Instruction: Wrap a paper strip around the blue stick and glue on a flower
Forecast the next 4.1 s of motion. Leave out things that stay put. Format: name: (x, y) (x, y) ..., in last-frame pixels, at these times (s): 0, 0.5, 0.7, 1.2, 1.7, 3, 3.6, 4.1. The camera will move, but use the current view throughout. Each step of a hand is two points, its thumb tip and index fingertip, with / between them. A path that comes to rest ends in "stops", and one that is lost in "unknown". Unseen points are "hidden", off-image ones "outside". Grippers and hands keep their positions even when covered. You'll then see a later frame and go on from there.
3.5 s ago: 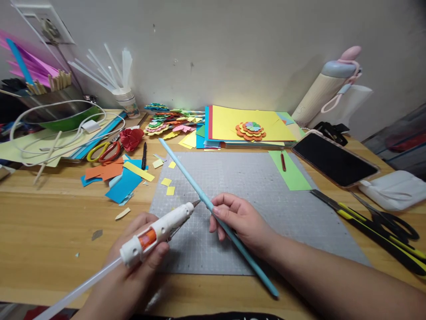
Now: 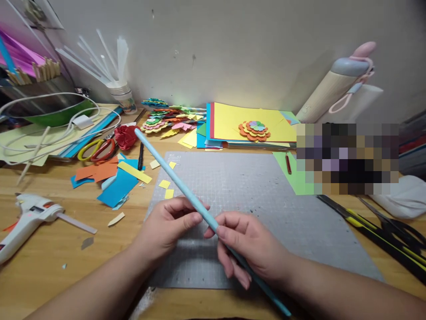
light blue paper stick: (208, 218) (207, 228) (209, 225) (207, 217) (207, 219) (206, 220) (209, 215) (208, 216)
left hand: (203, 214)/(204, 210) (207, 229)/(210, 223) (206, 222)/(207, 220) (201, 209)/(197, 212) (201, 210)/(198, 216) (202, 211)/(200, 221) (200, 210)/(202, 208) (201, 213)/(202, 213)
right hand: (215, 226)/(207, 239) (213, 247)/(217, 258) (212, 238)/(215, 248) (214, 221)/(207, 238) (215, 222)/(205, 243) (213, 225)/(202, 244) (213, 230)/(207, 236) (213, 231)/(201, 235)

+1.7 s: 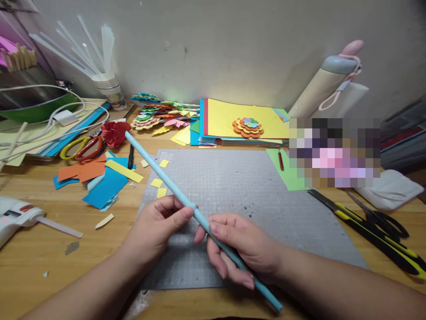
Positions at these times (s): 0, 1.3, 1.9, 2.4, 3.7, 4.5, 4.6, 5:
light blue paper stick: (200, 218) (199, 219) (202, 214) (201, 215) (200, 219) (198, 217) (201, 212) (216, 195)
left hand: (193, 209)/(191, 215) (195, 210)/(193, 220) (192, 209)/(195, 207) (193, 212)/(194, 212) (195, 215)/(194, 219) (193, 211)/(191, 217) (189, 201)/(189, 206) (106, 183)/(105, 184)
right hand: (208, 221)/(197, 243) (206, 224)/(195, 244) (206, 230)/(199, 236) (206, 230)/(194, 234) (206, 238)/(193, 245) (205, 230)/(189, 233) (208, 222)/(193, 227) (214, 200)/(209, 205)

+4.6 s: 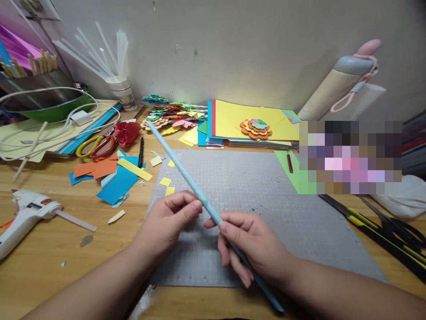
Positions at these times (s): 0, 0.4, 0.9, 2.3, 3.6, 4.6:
light blue paper stick: (210, 211) (225, 195) (221, 198) (217, 201) (214, 208) (211, 214)
small pale yellow paper piece: (156, 161) (156, 161) (156, 160) (205, 194) (210, 202) (206, 211)
left hand: (199, 200)/(198, 205) (120, 180)/(118, 181) (156, 163)/(153, 162) (198, 192)/(205, 193) (213, 200)/(202, 213) (218, 209)/(215, 209)
right hand: (217, 220)/(202, 225) (223, 199)/(218, 204) (221, 201)/(214, 209) (221, 204)/(216, 213) (220, 214)/(204, 228) (217, 229)/(213, 249)

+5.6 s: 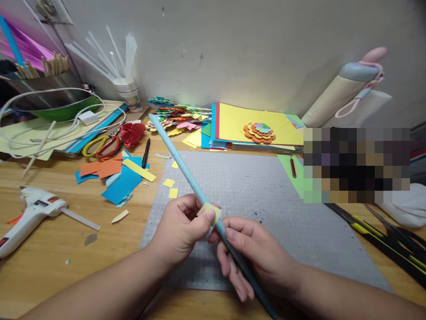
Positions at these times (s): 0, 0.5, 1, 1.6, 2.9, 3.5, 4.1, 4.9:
light blue paper stick: (213, 216) (212, 215) (225, 207) (222, 207) (228, 205) (220, 209) (216, 212) (216, 218)
small pale yellow paper piece: (210, 213) (210, 210) (221, 199) (214, 200) (194, 180) (197, 190) stops
left hand: (219, 210)/(210, 218) (218, 206)/(207, 216) (217, 200)/(204, 199) (221, 205)/(212, 208) (193, 180)/(194, 193) (219, 197)/(221, 200) (221, 202)/(217, 209) (191, 169)/(194, 172)
right hand: (221, 225)/(210, 241) (221, 224)/(212, 239) (222, 223)/(226, 225) (221, 220)/(226, 226) (229, 207)/(219, 219) (224, 217)/(216, 230) (221, 224)/(215, 236) (220, 219)/(213, 232)

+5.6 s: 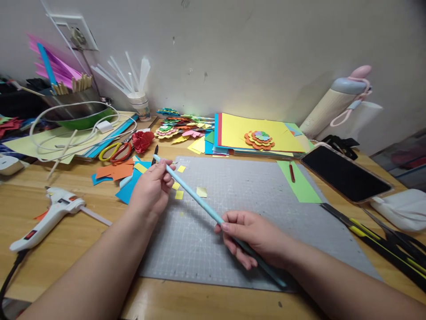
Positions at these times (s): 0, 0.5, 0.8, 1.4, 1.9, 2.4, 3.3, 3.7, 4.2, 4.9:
light blue paper stick: (210, 211) (188, 195) (187, 197) (211, 211) (218, 216) (223, 170) (201, 226) (199, 248) (213, 256) (220, 244)
left hand: (167, 159)/(171, 163) (154, 156)/(159, 161) (156, 156)/(158, 162) (178, 166)/(185, 171) (174, 166)/(183, 171) (161, 161)/(169, 162) (152, 185)/(156, 180) (216, 241)/(210, 249) (224, 248)/(223, 255) (230, 233)/(232, 252)
right hand: (218, 223)/(220, 233) (222, 221)/(219, 235) (221, 229)/(215, 241) (223, 225)/(220, 235) (221, 221)/(216, 229) (274, 170)/(257, 161) (243, 188)/(236, 192) (235, 200)/(235, 212) (238, 202)/(245, 216) (232, 210)/(244, 235)

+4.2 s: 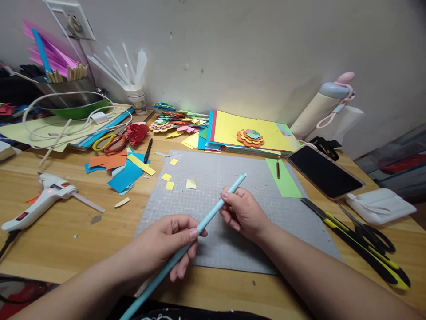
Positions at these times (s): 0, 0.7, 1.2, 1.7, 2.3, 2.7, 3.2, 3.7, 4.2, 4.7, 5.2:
light blue paper stick: (194, 237) (201, 228) (216, 205) (227, 188) (203, 216) (208, 212) (209, 215) (188, 194) (108, 196) (97, 131) hidden
left hand: (203, 230)/(203, 237) (210, 218)/(211, 235) (195, 224)/(195, 252) (179, 216)/(176, 226) (167, 164)/(165, 168) (179, 173)/(178, 177) (180, 173)/(182, 179) (169, 161)/(178, 175) (144, 161)/(138, 166) (113, 140)/(98, 143) unknown
right hand: (220, 191)/(227, 205) (215, 198)/(224, 221) (226, 182)/(232, 204) (239, 175)/(237, 193) (208, 208)/(191, 204) (205, 205)/(201, 216) (205, 207)/(202, 218) (205, 206)/(196, 212) (214, 211)/(206, 185) (208, 214)/(202, 209) (204, 210)/(203, 209)

